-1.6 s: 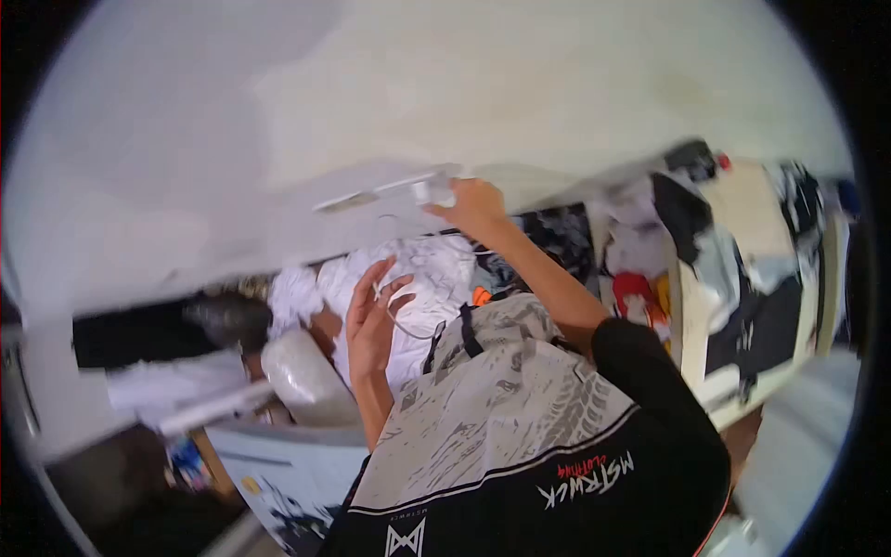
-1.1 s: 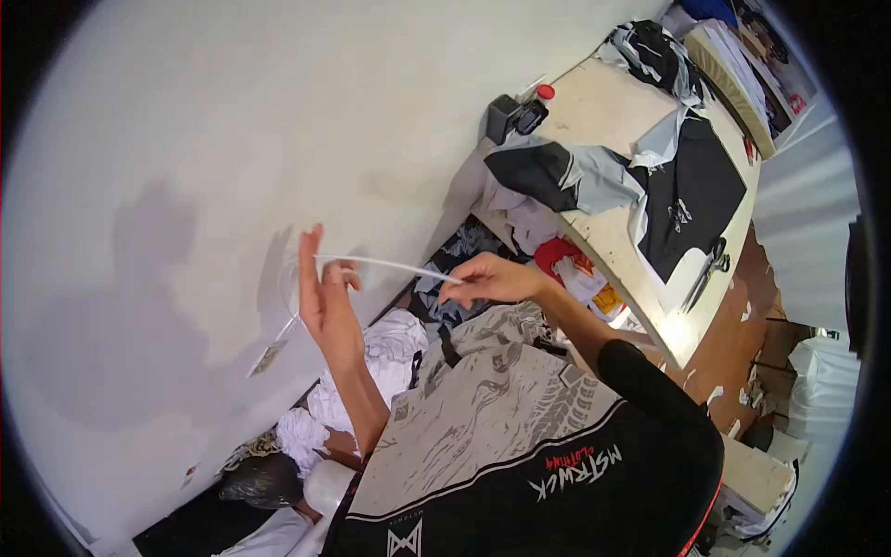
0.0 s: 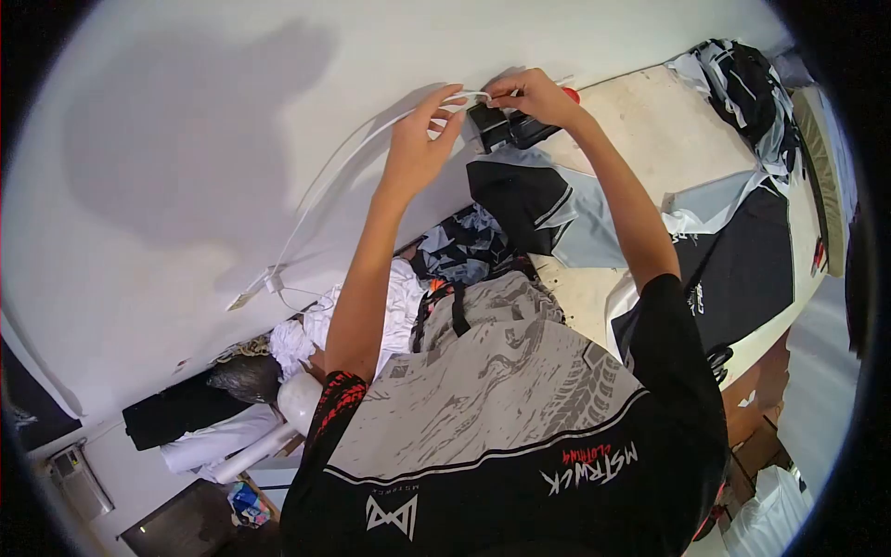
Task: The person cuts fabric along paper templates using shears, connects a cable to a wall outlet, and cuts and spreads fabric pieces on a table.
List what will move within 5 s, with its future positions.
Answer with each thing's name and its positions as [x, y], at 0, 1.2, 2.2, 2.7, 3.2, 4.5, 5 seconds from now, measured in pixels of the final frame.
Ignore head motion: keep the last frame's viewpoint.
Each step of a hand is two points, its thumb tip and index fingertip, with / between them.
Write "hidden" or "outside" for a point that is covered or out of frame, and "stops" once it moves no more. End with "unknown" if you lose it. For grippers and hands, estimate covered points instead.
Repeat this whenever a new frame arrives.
white charging cable: [365, 141] [364, 194] [355, 176] stops
large black-handled shears: [718, 362] [718, 362] [718, 362] [681, 361] [692, 367] [735, 352] [772, 268]
black jersey fabric panel with logos: [731, 272] [731, 272] [731, 272] [731, 272] [731, 272] [731, 272] [707, 289]
left hand: [463, 115]/[459, 85] [518, 152]/[500, 101] outside [612, 467]/[616, 459] [663, 417]/[670, 406] [709, 401]/[716, 390] [673, 397]/[657, 404]
right hand: [496, 102]/[484, 93] [544, 107]/[535, 91] [580, 433]/[584, 425] [703, 414]/[706, 401] [724, 416]/[726, 406] [753, 400]/[756, 390] [781, 334]/[785, 324]

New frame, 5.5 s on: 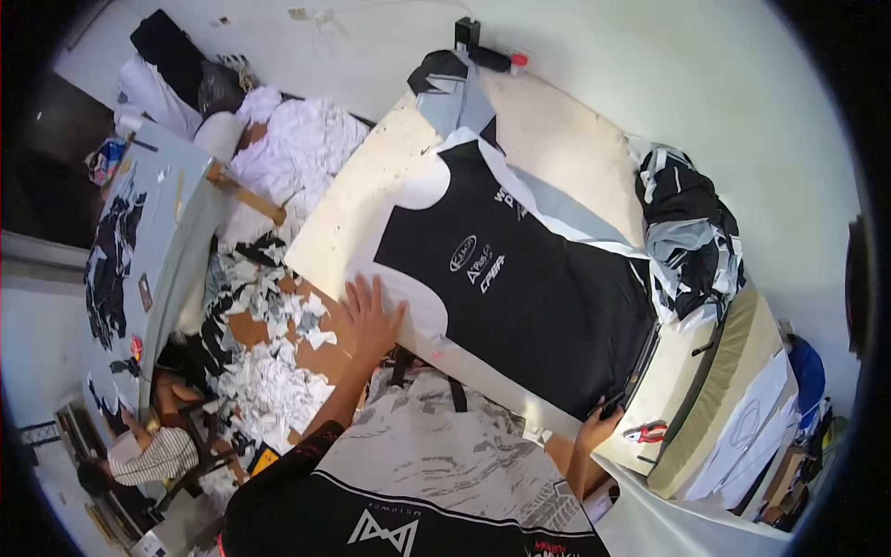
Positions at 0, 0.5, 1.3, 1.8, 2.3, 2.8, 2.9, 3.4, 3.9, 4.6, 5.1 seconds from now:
large black-handled shears: [631, 383] [564, 448] [369, 418] [367, 370] [359, 356] [358, 363] [362, 364] [364, 354] [392, 335] [399, 327] [391, 312]
black jersey fabric panel with logos: [522, 285] [530, 289] [531, 290] [525, 293] [529, 304] [528, 308] [528, 307] [513, 304] [514, 295] [503, 290] [490, 284]
left hand: [403, 305]/[375, 277] [460, 399]/[485, 380] [384, 291]/[367, 260] [382, 293]/[367, 262] [380, 296]/[366, 265] [373, 297]/[359, 266] [371, 297]/[356, 268] [405, 327]/[378, 288] [412, 321]/[385, 283] [408, 325]/[368, 289] [404, 327]/[362, 289]
right hand: [604, 399]/[619, 401] [549, 444]/[563, 437] [422, 440]/[423, 450] [426, 413]/[423, 425] [420, 403]/[418, 416] [422, 411]/[426, 426] [424, 415]/[428, 431] [431, 410]/[434, 418] [459, 395]/[470, 401] [474, 366]/[488, 367] [467, 343]/[481, 343]

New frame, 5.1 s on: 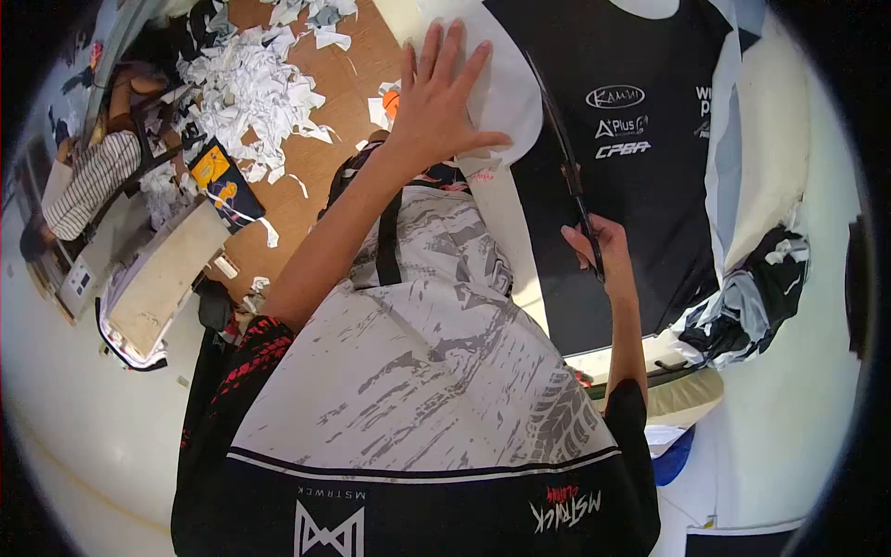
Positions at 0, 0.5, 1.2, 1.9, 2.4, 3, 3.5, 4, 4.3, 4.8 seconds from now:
large black-handled shears: [572, 175] [571, 145] [567, 104] [666, 276] [621, 349] [428, 197] [456, 186] [467, 174] [482, 161] [507, 141]
black jersey fabric panel with logos: [626, 174] [628, 163] [636, 147] [648, 181] [653, 249] [637, 239] [637, 244] [638, 240] stops
left hand: [507, 141]/[493, 47] [506, 134]/[491, 38] [512, 138]/[498, 37] [419, 8]/outside [517, 108]/[575, 98] [474, 84]/[521, 91] [473, 89]/[517, 99] [476, 87]/[520, 99] stops
right hand: [564, 229]/[577, 243] [565, 202]/[581, 214] [571, 161]/[596, 183] [628, 269]/[626, 275] [573, 346]/[575, 339] [379, 232]/[371, 240] [401, 213]/[395, 228] [409, 201]/[403, 224] [421, 183]/[414, 207] [448, 160]/[433, 189]

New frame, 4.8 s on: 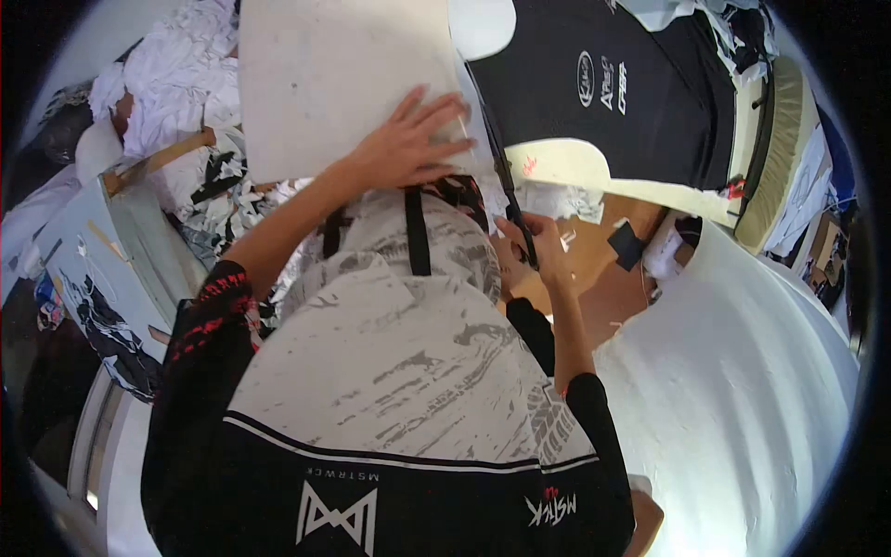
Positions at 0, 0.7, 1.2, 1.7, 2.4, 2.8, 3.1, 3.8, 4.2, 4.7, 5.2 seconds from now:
large black-handled shears: [503, 167] [498, 173] [632, 231] [705, 129] [748, 60] [706, 99] [716, 141] [656, 223] [626, 261] [623, 216] [619, 217]
black jersey fabric panel with logos: [626, 95] [634, 89] [644, 106] [652, 90] [658, 20] [647, 23] [647, 48] [624, 60] [607, 70] [606, 78] [605, 85]
left hand: [448, 169]/[472, 144] [449, 166]/[469, 143] [638, 91]/[670, 66] [613, 121]/[608, 69] [662, 49]/[657, 6] [621, 143]/[614, 99] [568, 120]/[552, 79] [496, 129]/[460, 100] [497, 126]/[457, 102] unknown
right hand: [495, 219]/[508, 239] [493, 224]/[504, 245] [605, 268]/[597, 285] [687, 160]/[693, 162] [734, 70]/[733, 75] [691, 135]/[696, 137] [690, 169]/[694, 175] [643, 253]/[644, 256] [623, 295]/[614, 299] [620, 253]/[611, 265] [614, 259]/[608, 270]

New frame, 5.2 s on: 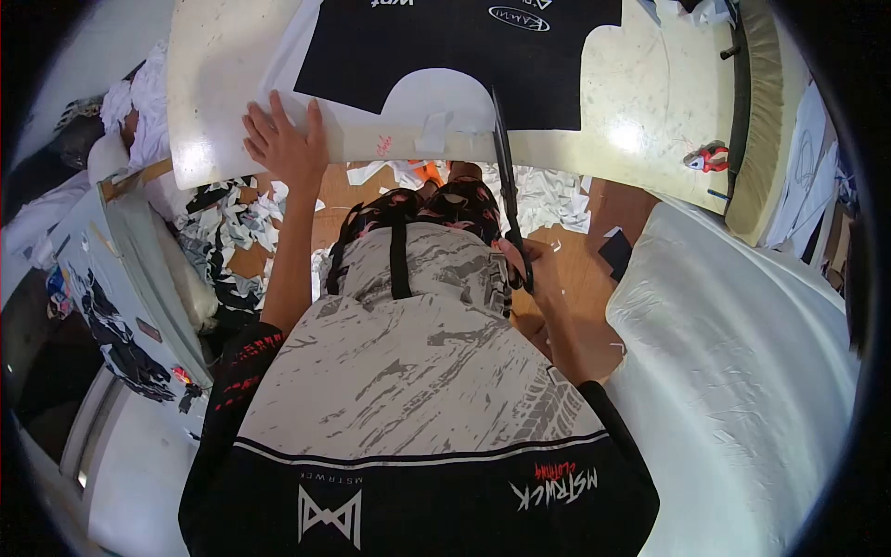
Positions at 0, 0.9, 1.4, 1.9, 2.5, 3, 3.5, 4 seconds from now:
large black-handled shears: [507, 188] [509, 175] [532, 144] [530, 135] [525, 112] [504, 88] [484, 67] [459, 42]
black jersey fabric panel with logos: [459, 31] [448, 27] [464, 3] [465, 15] [442, 19] [440, 5] [423, 10] [409, 13]
left hand: [317, 106]/[274, 93] [443, 148]/[435, 114] [445, 125]/[441, 92] [434, 151]/[429, 116] [422, 167]/[417, 133] [428, 165]/[420, 134] [424, 174]/[413, 149] [420, 176]/[411, 154]
right hand: [499, 243]/[502, 261] [513, 229]/[520, 241] [547, 197]/[569, 210] [564, 184]/[580, 190] [570, 150]/[593, 151] [548, 118]/[575, 112] [536, 84]/[559, 73] [513, 47]/[533, 22]

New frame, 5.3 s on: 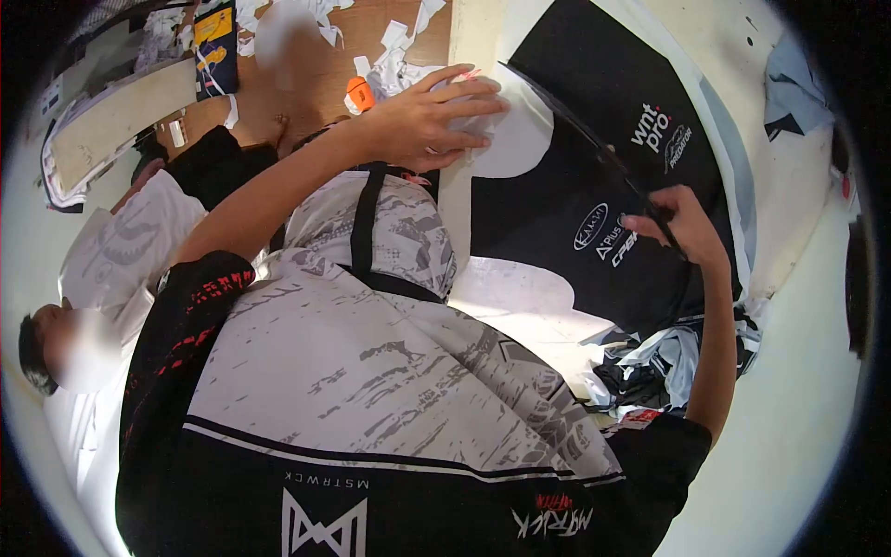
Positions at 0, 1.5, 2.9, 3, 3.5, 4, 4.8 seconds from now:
large black-handled shears: [610, 159] [470, 131] [476, 124] [481, 119] [487, 113] [504, 92] [549, 37]
black jersey fabric panel with logos: [633, 181] [674, 175] [675, 176] [674, 179] [678, 172] [683, 165] [692, 155]
left hand: [456, 150]/[487, 150] [517, 15]/outside [539, 17]/outside stops
right hand: [623, 219]/[655, 232] [404, 174]/[408, 188] [425, 148]/[416, 173] [429, 148]/[421, 169] [428, 142]/[424, 158] [444, 116]/[437, 140] [493, 49]/[475, 75]

